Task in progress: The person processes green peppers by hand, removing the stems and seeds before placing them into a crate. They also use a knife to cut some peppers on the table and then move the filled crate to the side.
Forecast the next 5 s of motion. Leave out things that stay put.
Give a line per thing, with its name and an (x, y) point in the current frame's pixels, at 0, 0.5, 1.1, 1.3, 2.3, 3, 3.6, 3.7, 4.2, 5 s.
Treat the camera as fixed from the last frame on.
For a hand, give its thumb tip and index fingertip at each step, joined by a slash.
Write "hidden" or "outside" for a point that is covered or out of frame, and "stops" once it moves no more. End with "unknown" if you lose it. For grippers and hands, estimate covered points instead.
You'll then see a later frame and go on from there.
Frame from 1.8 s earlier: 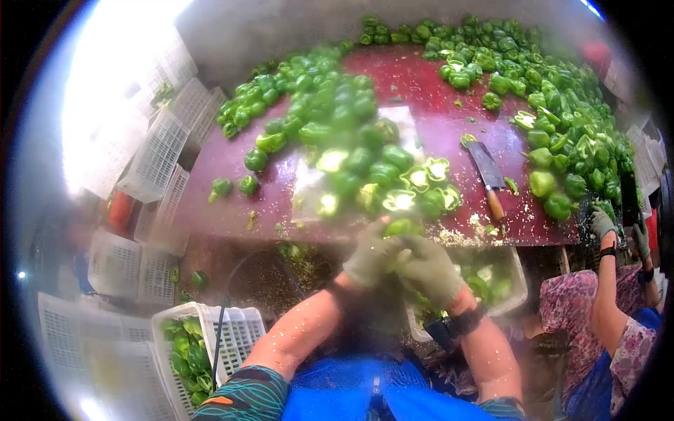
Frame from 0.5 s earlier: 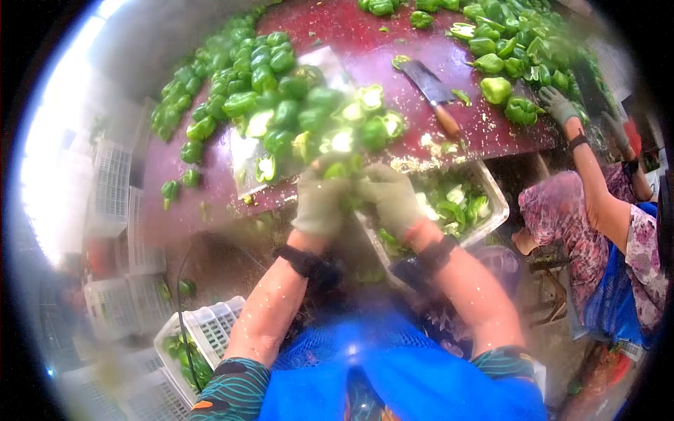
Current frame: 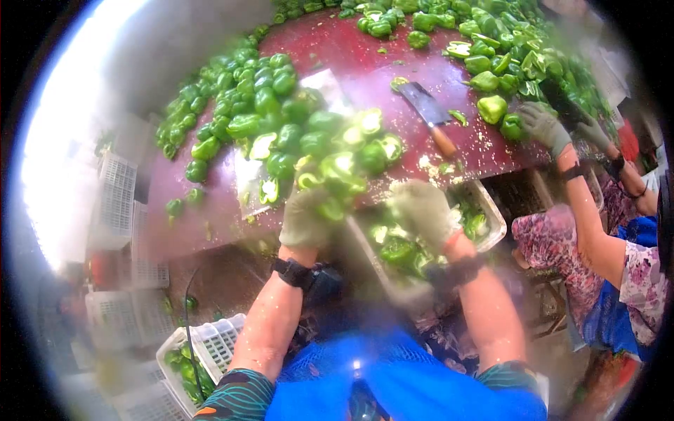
green pepper half: (333, 204) (267, 218) hidden hidden hidden hidden hidden hidden hidden hidden
green pepper half: (373, 158) (373, 158) (373, 158) (365, 161) (359, 214) (326, 200) (335, 207) (331, 201) (338, 198) (347, 215)
left hand: (323, 196)/(318, 162) (278, 231)/(271, 197) (191, 387)/(189, 383) (171, 350)/(165, 343) (355, 204)/(359, 190) (320, 203)/(328, 179) (331, 209)/(338, 190) (343, 208)/(346, 191) (346, 202)/(348, 185) (351, 204)/(354, 199)
right hand: (395, 205)/(393, 197) (374, 186)/(375, 179) (393, 157)/(388, 148) (363, 161)/(364, 149) (351, 213)/(344, 179) (342, 223)/(338, 197) (340, 226)/(333, 205) (339, 231)/(336, 215) (341, 228)/(335, 212) (349, 235)/(333, 208)

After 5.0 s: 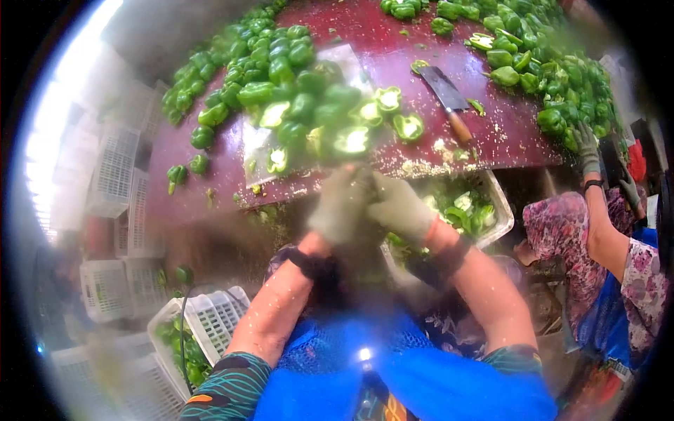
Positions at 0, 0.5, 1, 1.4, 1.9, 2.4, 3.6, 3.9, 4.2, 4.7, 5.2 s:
green pepper half: (364, 187) (370, 188) (373, 177) (338, 172) (341, 172) hidden hidden hidden (332, 189) (326, 195) (188, 268)
green pepper half: (408, 126) (408, 126) (408, 126) (407, 125) (384, 151) (363, 183) (371, 170) (375, 177) (344, 175) (342, 186) (196, 254)
green pepper half: (388, 99) (388, 99) (388, 99) (388, 99) (388, 99) (388, 99) (388, 99) (388, 99) (388, 99) (384, 98) (409, 110)
left hand: (369, 176)/(372, 173) (364, 170)/(371, 169) (353, 160)/(356, 148) (328, 159)/(333, 145) (350, 167)/(357, 159) (358, 182)/(364, 171) (358, 168)/(364, 159) (360, 173)/(366, 167) (324, 176)/(330, 161) (321, 183)/(330, 169) (179, 265)/(181, 254)
right hand: (366, 207)/(351, 178) (367, 214)/(361, 190) (392, 152)/(393, 141) (417, 119)/(418, 112) (390, 145)/(393, 135) (379, 187)/(379, 178) (384, 200)/(379, 198) (382, 158)/(383, 144) (397, 110)/(399, 100) (391, 96)/(391, 92) (407, 113)/(404, 105)

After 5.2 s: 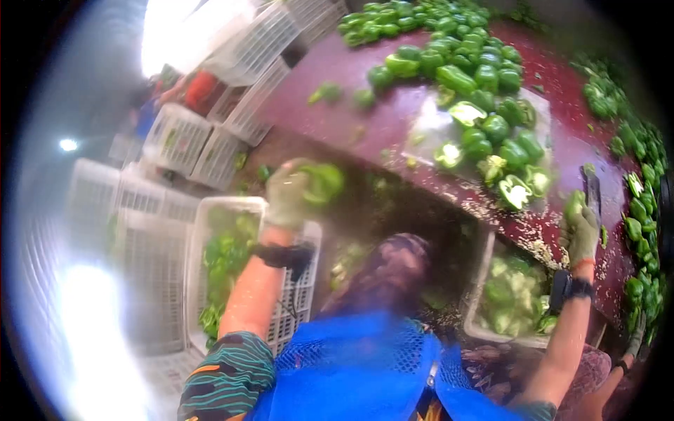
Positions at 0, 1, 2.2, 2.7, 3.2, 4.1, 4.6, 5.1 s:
green pepper half: (574, 207) (511, 249) (522, 262) (531, 249) hidden hidden hidden hidden
green pepper half: (514, 192) (514, 192) (514, 192) (514, 192) (514, 192) (514, 191) (509, 235) (504, 247)
left hand: (305, 179)/(313, 169) (520, 234)/(530, 230) (537, 249)/(540, 247) (532, 252)/(547, 228) (542, 274)/(549, 256) (231, 199)/(216, 189) (519, 231)/(525, 223) (523, 240)/(527, 234)
right hand: (573, 210)/(573, 200) (512, 254)/(518, 245) (525, 268)/(523, 259) (548, 287)/(545, 280) (563, 261)/(555, 252) (518, 205)/(520, 186) (509, 255)/(524, 222) (511, 262)/(510, 241)

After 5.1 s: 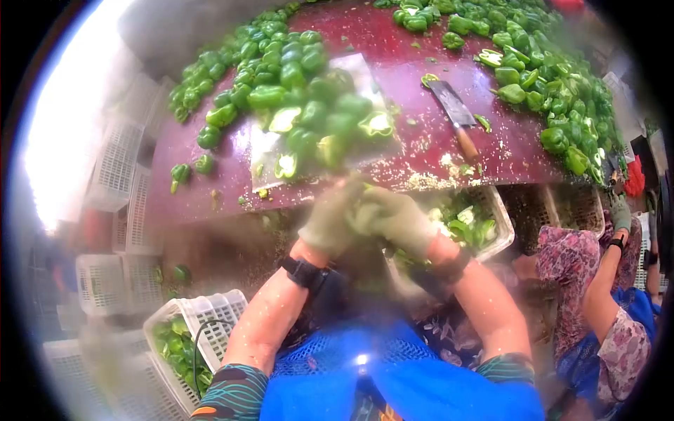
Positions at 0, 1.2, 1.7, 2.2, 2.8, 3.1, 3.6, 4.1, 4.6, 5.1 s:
green pepper half: (361, 208) (372, 192) (374, 203) (380, 218) (375, 217) (380, 219) (388, 209) (399, 213) (352, 184) (144, 302)
left hand: (365, 191)/(372, 181) (375, 188)/(377, 169) (370, 180)/(383, 183) (380, 193)/(396, 200) (375, 190)/(385, 193) (374, 192)/(386, 191) (383, 196)/(393, 192) (391, 216)/(402, 193) (352, 196)/(358, 169) (141, 291)/(135, 282)
right hand: (366, 219)/(358, 200) (406, 218)/(399, 213) (390, 225)/(378, 219) (396, 241)/(389, 230) (387, 218)/(384, 209) (400, 213)/(387, 201) (411, 195)/(406, 187) (449, 196)/(439, 184) (424, 182)/(429, 165) (391, 118)/(388, 114)

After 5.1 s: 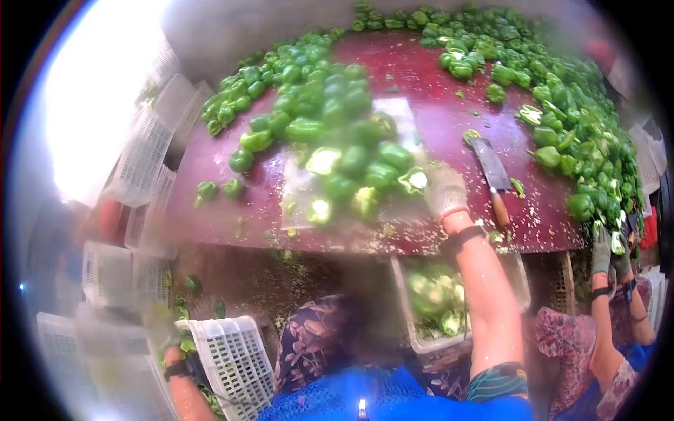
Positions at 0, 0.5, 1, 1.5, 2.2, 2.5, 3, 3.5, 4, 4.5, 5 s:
green pepper half: (414, 181) (419, 185) (401, 281) (403, 279) (407, 280) (418, 273) (424, 279) (421, 275) (429, 255) (295, 286) hidden
left hand: (159, 309)/(154, 298) (195, 279)/(183, 261) (404, 259)/(420, 258) (412, 265)/(420, 253) (411, 282)/(418, 262) (410, 285)/(422, 257) (427, 270)/(431, 249) (428, 293)/(441, 261) (415, 265)/(435, 245) (287, 290)/(299, 275) (164, 325)/(149, 314)
right hand: (432, 180)/(429, 174) (424, 188)/(428, 184) (402, 285)/(410, 280) (401, 275)/(410, 268) (427, 276)/(422, 270) (469, 276)/(469, 261) (435, 287)/(440, 279) (428, 281)/(429, 274) (478, 248)/(470, 234) (410, 262)/(408, 244) (355, 208)/(364, 200)

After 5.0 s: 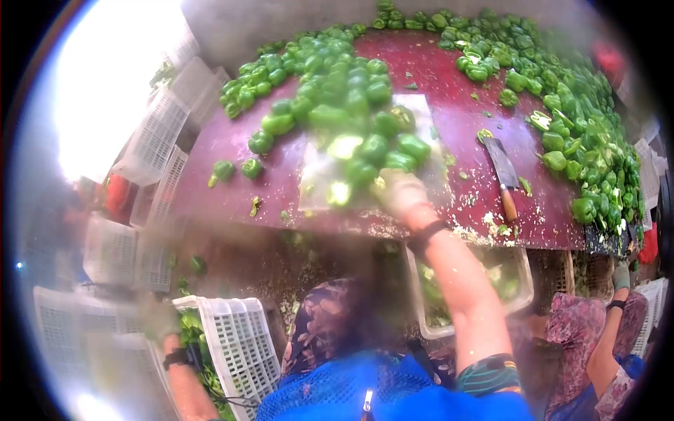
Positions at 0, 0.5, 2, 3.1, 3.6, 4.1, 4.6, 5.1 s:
pale green pepper piece: (380, 185) (437, 250) hidden hidden hidden hidden hidden hidden
small green pepper half: (338, 194) (338, 194) (427, 231) (428, 253) (434, 245) (435, 242) (438, 244) hidden
left hand: (163, 302)/(148, 289) (324, 209)/(320, 188) (440, 243)/(449, 217) (446, 244)/(450, 235) (448, 238)/(451, 231) (452, 242)/(456, 230) (443, 242)/(450, 229) (463, 251)/(466, 236)
right hand: (380, 188)/(387, 182) (433, 244)/(438, 236) (442, 246)/(442, 244) (440, 261)/(437, 256) (445, 266)/(444, 249) (446, 259)/(443, 249) (465, 268)/(467, 258) (468, 247)/(473, 227)

